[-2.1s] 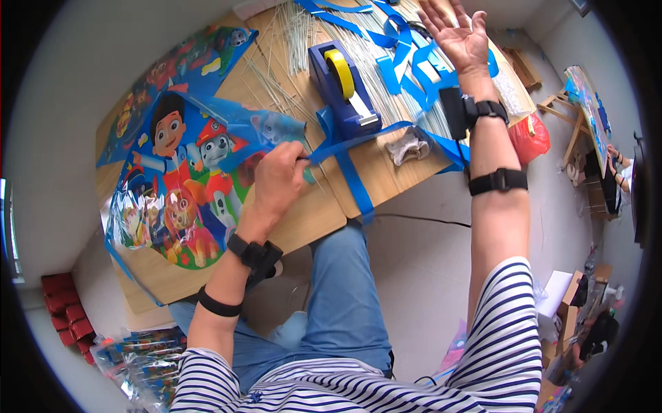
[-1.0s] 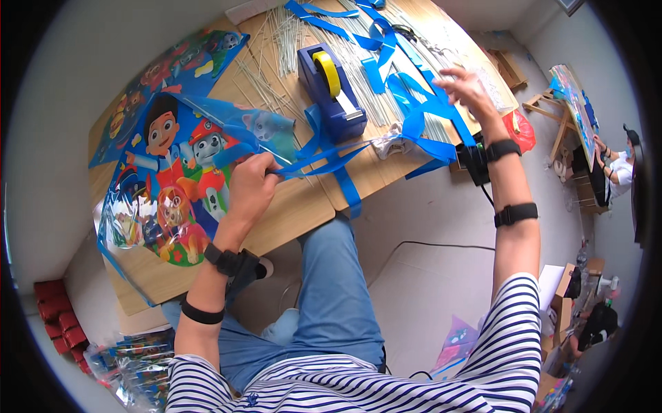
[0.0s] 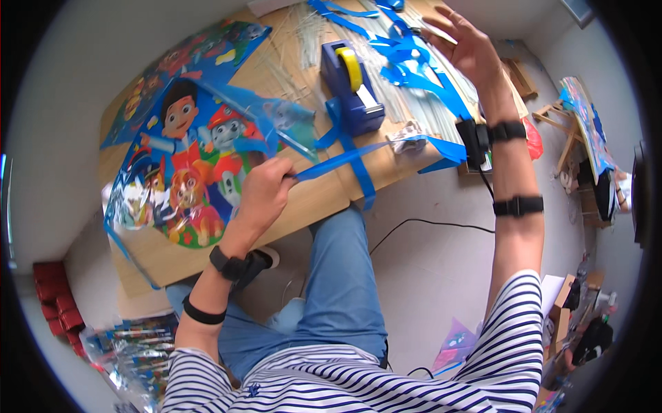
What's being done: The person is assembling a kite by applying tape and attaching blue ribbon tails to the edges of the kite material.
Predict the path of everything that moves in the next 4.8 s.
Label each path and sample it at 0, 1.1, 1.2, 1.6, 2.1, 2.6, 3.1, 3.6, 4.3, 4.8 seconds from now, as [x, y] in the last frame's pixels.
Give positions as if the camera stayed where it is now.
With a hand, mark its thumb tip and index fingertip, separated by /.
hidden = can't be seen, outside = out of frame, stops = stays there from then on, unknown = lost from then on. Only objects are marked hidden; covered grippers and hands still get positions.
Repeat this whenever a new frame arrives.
blue ribbon strip: [346, 158] [241, 213] [238, 214] [288, 193] [265, 190] [261, 217] [281, 197] [203, 170] [220, 265] [216, 269]
blue ribbon strip: hidden hidden hidden [135, 190] [141, 224] [142, 201] [155, 165] [113, 174] stops
left hand: [291, 179]/[290, 173] [174, 196]/[176, 198] [166, 190]/[167, 193] [127, 147]/[131, 145] [134, 142]/[132, 128] [246, 212]/[248, 204] [161, 159]/[152, 142] [174, 167]/[168, 155] [203, 251]/[192, 239] [199, 263]/[187, 254]
right hand: [454, 19]/[439, 10] [301, 226]/[319, 226] [300, 229]/[319, 229] [350, 223]/[366, 230] [338, 225]/[350, 234] [268, 219]/[286, 230] [328, 244]/[342, 250] [227, 174]/[227, 156] [227, 276]/[232, 275] [223, 284]/[228, 288]

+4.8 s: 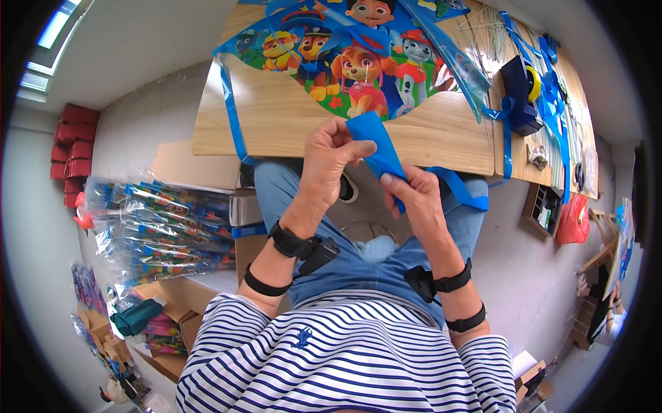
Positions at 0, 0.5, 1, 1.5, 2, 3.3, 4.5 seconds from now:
blue ribbon strip: [388, 160] [470, 199] [433, 135] [422, 189] [395, 175] [378, 182] [379, 203]
blue ribbon strip: [364, 129] [346, 151] [408, 134] [333, 26] [344, 43] stops
cartoon-printed plastic kite: [360, 52] [360, 52] [360, 52] [360, 52] [363, 56] [358, 71] [358, 71]
left hand: [373, 144]/[359, 131] [221, 90]/[215, 92] [393, 151]/[392, 140] outside [365, 123]/[361, 93] [377, 176]/[382, 156] [375, 175]/[381, 157]
right hand: [384, 178]/[381, 186] [466, 223]/[462, 226] [429, 149]/[423, 154] [418, 197]/[411, 206] [390, 176]/[379, 189] [373, 188]/[368, 190] [389, 156]/[382, 140]

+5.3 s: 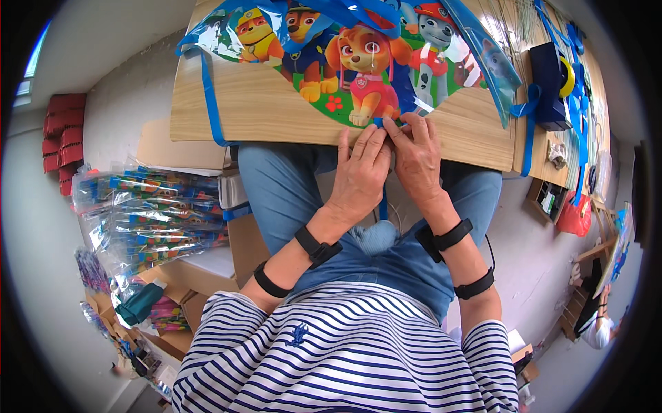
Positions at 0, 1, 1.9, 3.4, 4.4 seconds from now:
blue ribbon strip: [383, 196] [391, 176] [405, 184] [382, 132] [386, 130]
right hand: [397, 142]/[391, 120] [428, 120]/[434, 101] [555, 123]/[551, 121] [404, 111]/[404, 107] [388, 112]/[386, 112]

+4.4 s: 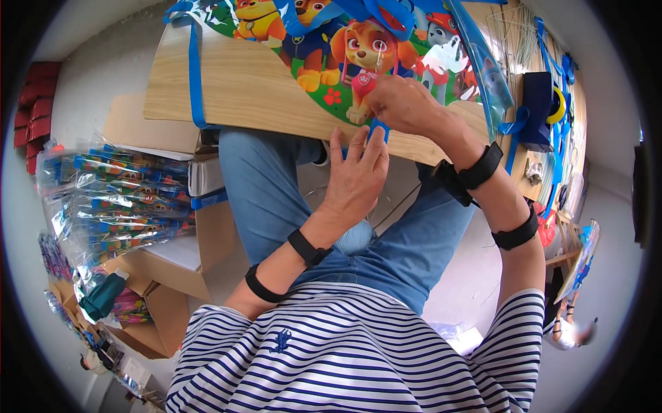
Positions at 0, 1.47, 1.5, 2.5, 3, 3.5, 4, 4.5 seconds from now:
blue ribbon strip: [379, 130] [380, 127] [380, 126] [399, 185] [397, 186] [398, 187] [398, 187] [376, 187]
left hand: [375, 171]/[380, 144] [375, 169]/[380, 143] [375, 169]/[380, 143] [359, 168]/[367, 139] [356, 168]/[365, 138] [359, 168]/[367, 138] [358, 171]/[366, 141] [368, 172]/[375, 141]
right hand: [383, 112]/[379, 112] [377, 111]/[391, 109] [378, 108]/[392, 106] [546, 133]/[542, 135] [533, 154]/[525, 153] [533, 147]/[533, 144] [526, 142]/[525, 142] [516, 124]/[515, 125]

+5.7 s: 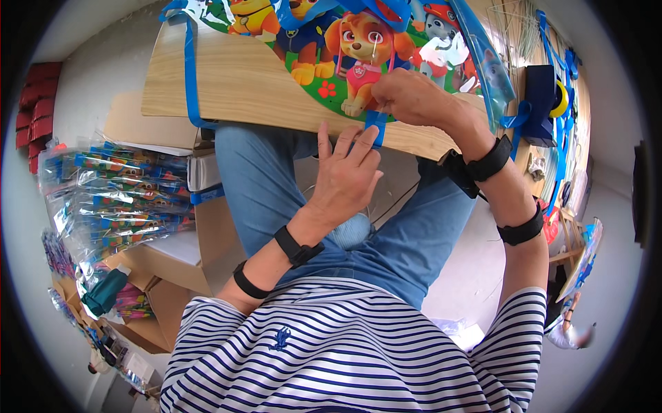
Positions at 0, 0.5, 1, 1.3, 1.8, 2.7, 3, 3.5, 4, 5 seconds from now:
blue ribbon strip: [375, 126] [375, 121] [372, 119] [370, 120] [377, 120] [374, 149] stops
blue ribbon strip: [362, 7] [362, 7] [362, 7] [362, 7] outside [305, 218] [297, 199] [318, 241] [349, 276] [342, 298]
left hand: [377, 174]/[370, 165] [381, 172]/[378, 153] [381, 170]/[380, 148] [378, 170]/[377, 150] [379, 175]/[379, 153] [278, 119]/[302, 123] [340, 183]/[340, 192] [347, 203]/[342, 206] [358, 222]/[355, 226] [316, 166]/[332, 198]
right hand: [385, 104]/[386, 100] [386, 107]/[390, 100] [384, 114]/[403, 108] [379, 100]/[396, 95] [398, 48]/[397, 43] [378, 217]/[371, 212] [369, 164]/[366, 171] [355, 156]/[352, 163] [366, 158]/[333, 165] [348, 205]/[327, 168]

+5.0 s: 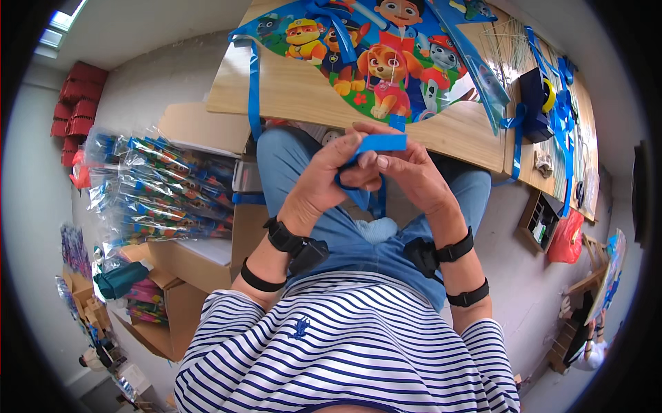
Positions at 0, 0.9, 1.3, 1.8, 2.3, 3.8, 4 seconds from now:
blue ribbon strip: [372, 145] [355, 129] [369, 117] [370, 116] stops
left hand: [352, 130]/[364, 157] [353, 104]/[347, 91] [365, 149]/[369, 131] [370, 146]/[373, 126] [375, 147]/[377, 124] stops
right hand: [376, 160]/[360, 138] [341, 158]/[339, 162] [353, 163]/[349, 163] [353, 169]/[348, 168] [355, 172]/[349, 172] [396, 122]/[402, 124] [385, 110]/[389, 109]

